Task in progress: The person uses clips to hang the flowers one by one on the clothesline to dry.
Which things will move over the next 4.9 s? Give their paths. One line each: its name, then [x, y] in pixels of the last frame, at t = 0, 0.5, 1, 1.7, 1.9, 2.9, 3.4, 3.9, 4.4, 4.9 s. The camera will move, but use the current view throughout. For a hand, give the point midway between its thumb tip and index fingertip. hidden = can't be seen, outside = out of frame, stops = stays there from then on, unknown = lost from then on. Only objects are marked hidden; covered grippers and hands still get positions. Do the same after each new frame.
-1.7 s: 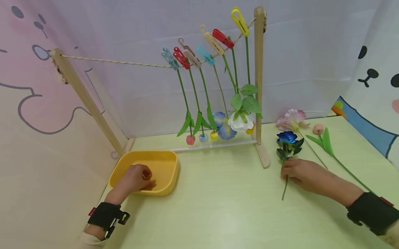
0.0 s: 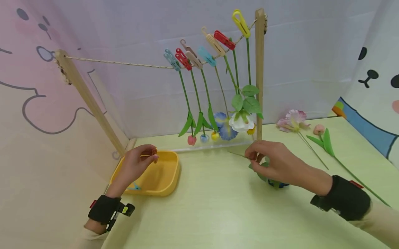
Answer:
blue rose with leafy stem: [268, 176] [221, 164] [190, 139] [176, 121] [174, 120] [176, 115] stops
orange clip: [155, 156] [156, 133] [154, 103] [151, 61] [155, 58] [158, 64] stops
left hand: [156, 153] [153, 127] [147, 94] [141, 48] [145, 46] [151, 53] [144, 61] [143, 121] [146, 156] [141, 166]
right hand: [249, 161] [214, 137] [183, 115] [169, 93] [168, 90] [171, 90] [184, 112] [238, 132] [280, 136] [307, 143]

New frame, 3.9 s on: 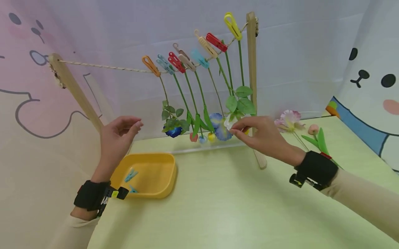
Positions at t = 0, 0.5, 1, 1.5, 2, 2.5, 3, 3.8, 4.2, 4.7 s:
pink iris flower: [292, 124] [292, 124] [292, 124] [289, 126] [288, 126] [290, 134] [287, 140] [260, 174] [214, 168] [183, 152]
light blue clip: [131, 176] [131, 176] [133, 175] [135, 175] [137, 175] [140, 175] [140, 176] [144, 157] [144, 141] [138, 119]
left hand: [138, 122] [142, 157] [137, 167] [138, 175] [141, 176] [145, 177] [144, 177] [145, 151] [142, 136] [134, 113]
right hand: [231, 133] [274, 136] [300, 142] [299, 151] [293, 151] [283, 161] [273, 164] [238, 153] [199, 140] [171, 124]

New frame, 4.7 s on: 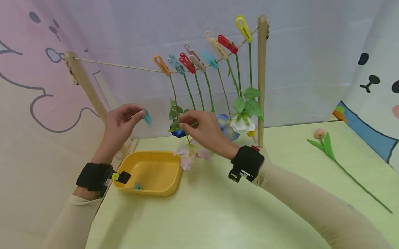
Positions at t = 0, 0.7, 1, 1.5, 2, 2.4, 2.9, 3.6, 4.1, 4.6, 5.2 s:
pink iris flower: [191, 151] [170, 139] [167, 132] [170, 128] [173, 128] [172, 128] [167, 130] stops
light blue clip: [147, 118] [145, 75] [144, 63] [150, 65] [152, 68] [153, 69] [151, 65] stops
light blue clip: [138, 186] [138, 186] [138, 186] [138, 186] [138, 186] [138, 186] [138, 186] [138, 186] [138, 186] [139, 187] [147, 187]
left hand: [143, 112] [137, 68] [137, 54] [144, 55] [148, 60] [147, 60] [138, 79] [144, 153] [140, 169] [136, 177] [144, 179]
right hand: [180, 124] [160, 106] [157, 97] [159, 95] [161, 95] [165, 101] [199, 127] [279, 136] [314, 149] [344, 158] [326, 163]

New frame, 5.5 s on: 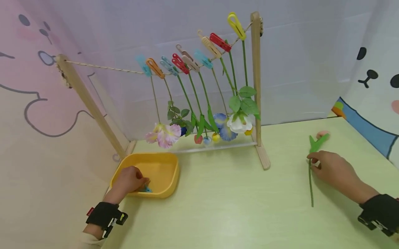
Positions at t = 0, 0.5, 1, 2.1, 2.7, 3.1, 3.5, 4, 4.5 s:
pink tulip: [310, 156] [302, 158] [290, 164] [236, 167] [182, 160] [156, 139] [149, 129] [152, 124] [157, 123]
light blue clip: [147, 190] [149, 190] [147, 188] [149, 166] [127, 134] [122, 105] [115, 73] [126, 68] [130, 73]
left hand: [144, 182] [149, 184] [149, 182] [151, 160] [126, 127] [118, 97] [110, 65] [120, 59] [126, 63]
right hand: [308, 164] [291, 174] [281, 179] [223, 169] [164, 138] [145, 113] [140, 101] [144, 98] [147, 98]

